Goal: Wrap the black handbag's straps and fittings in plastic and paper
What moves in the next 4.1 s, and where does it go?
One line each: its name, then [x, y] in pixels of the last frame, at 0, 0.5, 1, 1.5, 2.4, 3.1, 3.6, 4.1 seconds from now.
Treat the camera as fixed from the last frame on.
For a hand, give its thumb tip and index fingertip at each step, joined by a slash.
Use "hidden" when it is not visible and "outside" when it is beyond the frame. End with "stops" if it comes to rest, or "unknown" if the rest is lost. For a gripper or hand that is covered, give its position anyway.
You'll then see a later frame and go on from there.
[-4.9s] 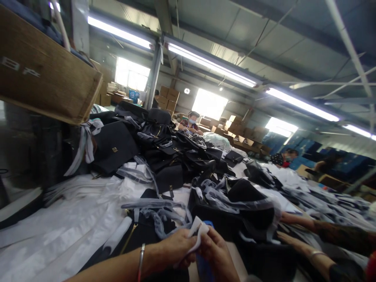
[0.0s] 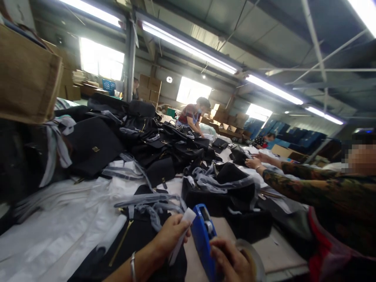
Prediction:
white wrapping paper strip: [183, 230] [184, 224] [186, 220] [190, 218] [173, 234] [172, 228] [174, 224] [176, 220]
left hand: [193, 219]/[190, 227] [193, 221]/[193, 228] [191, 215]/[193, 226] [194, 218]/[194, 228] [175, 214]/[181, 224] [171, 223]/[182, 229] unknown
right hand: [210, 244]/[206, 242] [196, 218]/[194, 216] [196, 215]/[190, 216] [189, 213]/[188, 216] [173, 240]/[172, 240] [171, 236]/[171, 238] unknown

